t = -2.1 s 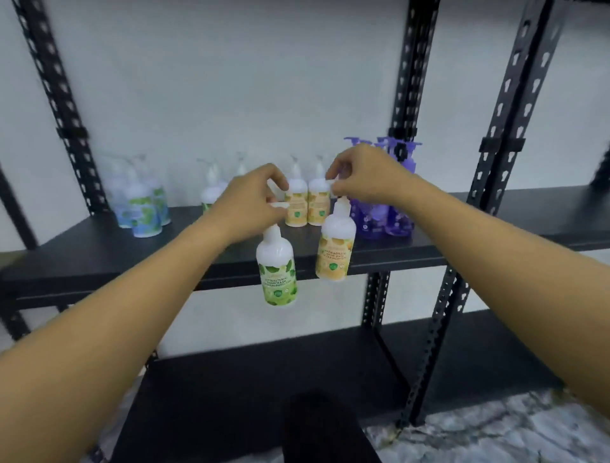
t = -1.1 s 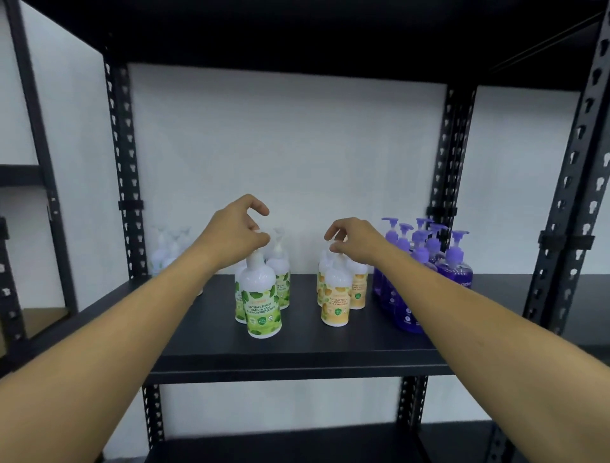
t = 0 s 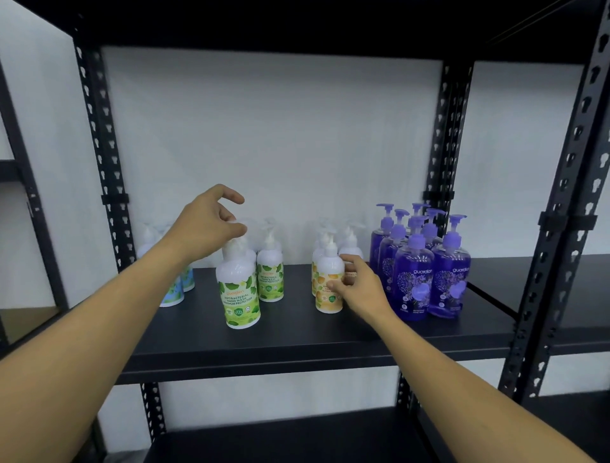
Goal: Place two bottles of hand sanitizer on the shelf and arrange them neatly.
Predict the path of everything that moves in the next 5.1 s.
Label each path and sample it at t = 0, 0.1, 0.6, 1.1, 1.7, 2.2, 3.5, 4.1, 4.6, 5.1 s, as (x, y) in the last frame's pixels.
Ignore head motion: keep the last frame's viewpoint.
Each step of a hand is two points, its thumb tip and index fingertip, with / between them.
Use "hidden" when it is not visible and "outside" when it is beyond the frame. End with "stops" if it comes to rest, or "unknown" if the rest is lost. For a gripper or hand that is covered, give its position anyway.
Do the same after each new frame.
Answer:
green-label white pump bottle: (238, 287) (239, 289) (214, 285) (208, 291) (281, 284) (285, 285) (281, 281) (275, 281) (275, 280) (278, 304)
left hand: (244, 227)/(243, 202) (242, 229)/(241, 204) (220, 224)/(223, 203) (221, 228)/(224, 205) (285, 234)/(288, 216) (288, 237)/(293, 222) (285, 296)/(262, 261) (281, 296)/(254, 264) (279, 301)/(253, 265) (322, 350)/(311, 322)
right hand: (329, 283)/(339, 259) (329, 284)/(339, 258) (276, 298)/(282, 273) (274, 325)/(286, 305) (337, 320)/(352, 301) (338, 320)/(352, 301) (338, 320)/(352, 301) (338, 320)/(352, 300) (338, 321)/(353, 302) (354, 343)/(365, 321)

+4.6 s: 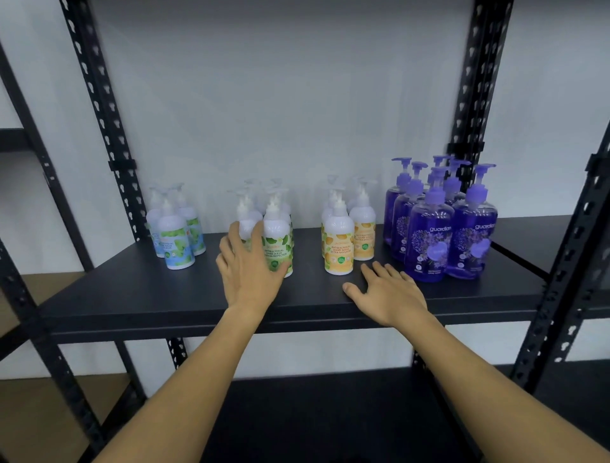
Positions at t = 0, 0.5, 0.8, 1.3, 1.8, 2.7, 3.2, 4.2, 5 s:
blue-label white pump bottle: hidden hidden hidden outside outside outside outside (297, 326) (145, 305)
green-label white pump bottle: hidden hidden hidden outside outside outside outside (388, 286) (249, 258)
left hand: (285, 263)/(257, 226) (327, 310)/(316, 282) (416, 396)/(411, 364) outside outside outside outside (316, 254)/(324, 239) (156, 233)/(158, 214)
right hand: (347, 282)/(364, 263) (361, 303)/(375, 282) (453, 404)/(463, 368) outside outside outside outside (387, 213)/(384, 213) (232, 206)/(245, 204)

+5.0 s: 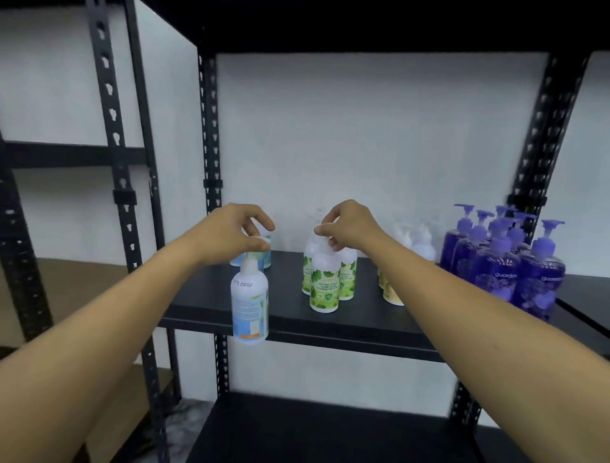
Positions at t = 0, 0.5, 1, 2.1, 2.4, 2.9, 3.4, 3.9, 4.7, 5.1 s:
blue-label white pump bottle: (250, 303) (249, 305) (251, 313) (229, 280) (207, 263) (214, 257) (219, 258) (217, 256) (219, 251) (222, 250)
left hand: (270, 246)/(274, 231) (265, 250)/(270, 237) (266, 259)/(269, 245) (239, 219)/(247, 210) (215, 211)/(226, 205) (218, 214)/(224, 208) (227, 239)/(203, 224) (222, 255)/(202, 232) (222, 247)/(202, 223) (227, 256)/(208, 227)
right hand: (320, 231)/(329, 230) (315, 234)/(324, 222) (313, 276)/(333, 241) (270, 298)/(268, 274) (246, 298)/(260, 281) (245, 288)/(269, 272) stops

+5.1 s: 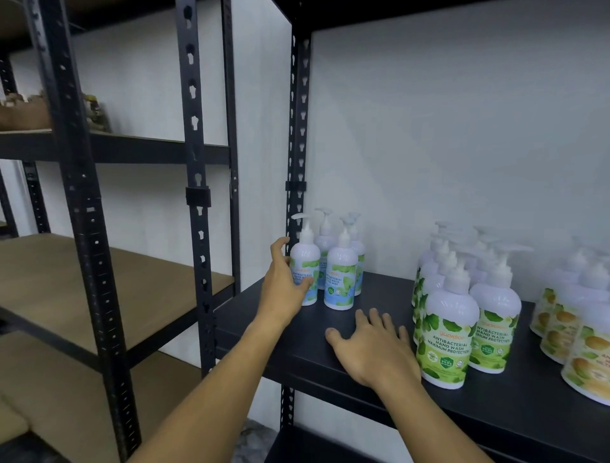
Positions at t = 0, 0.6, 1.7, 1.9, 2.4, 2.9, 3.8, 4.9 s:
left hand: (310, 277)/(290, 238) (312, 275)/(305, 244) (313, 276)/(308, 243) (312, 276)/(308, 243) (292, 309)/(286, 282) (379, 402)/(371, 361) unknown
right hand: (333, 325)/(362, 305) (333, 325)/(362, 304) (332, 324)/(362, 305) (332, 325)/(361, 306) (340, 330)/(358, 319) (473, 447)/(460, 385) unknown

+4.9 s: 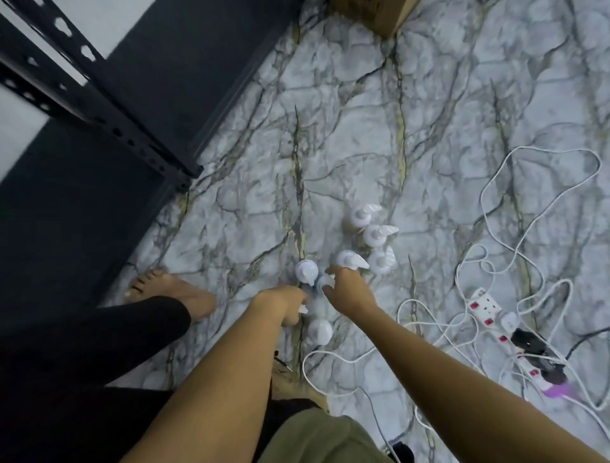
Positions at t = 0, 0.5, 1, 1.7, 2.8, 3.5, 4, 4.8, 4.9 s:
blue-label white pump bottle: (299, 309) (295, 307) (245, 301) hidden hidden hidden hidden hidden hidden
blue-label white pump bottle: (326, 284) (328, 283) (310, 279) hidden hidden hidden hidden hidden hidden
left hand: (295, 313)/(303, 302) (298, 307)/(305, 300) (254, 272)/(260, 258) unknown
right hand: (325, 283)/(328, 274) (328, 284)/(328, 278) (304, 251)/(294, 228) unknown

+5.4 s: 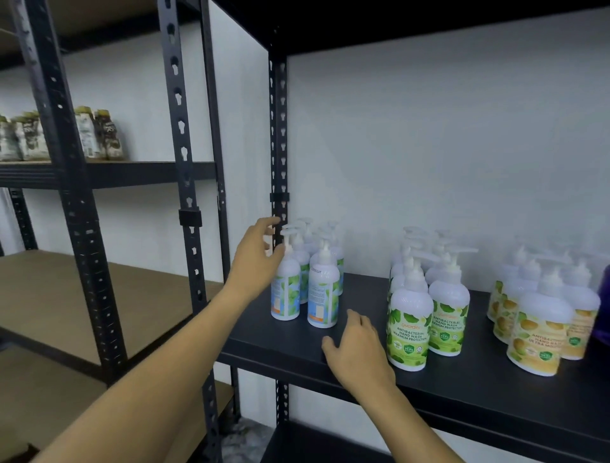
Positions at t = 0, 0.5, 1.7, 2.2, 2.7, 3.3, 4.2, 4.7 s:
left hand: (281, 243)/(278, 220) (305, 298)/(274, 281) (298, 304)/(275, 278) (295, 307)/(274, 279) (288, 304)/(270, 280) (291, 303)/(274, 282) (287, 300)/(273, 276) (287, 343)/(276, 317)
right hand: (328, 331)/(348, 308) (315, 308)/(339, 280) (318, 316)/(334, 286) (312, 317)/(336, 284) (310, 316)/(335, 285) (303, 314)/(327, 286) (310, 317)/(333, 288) (321, 356)/(349, 323)

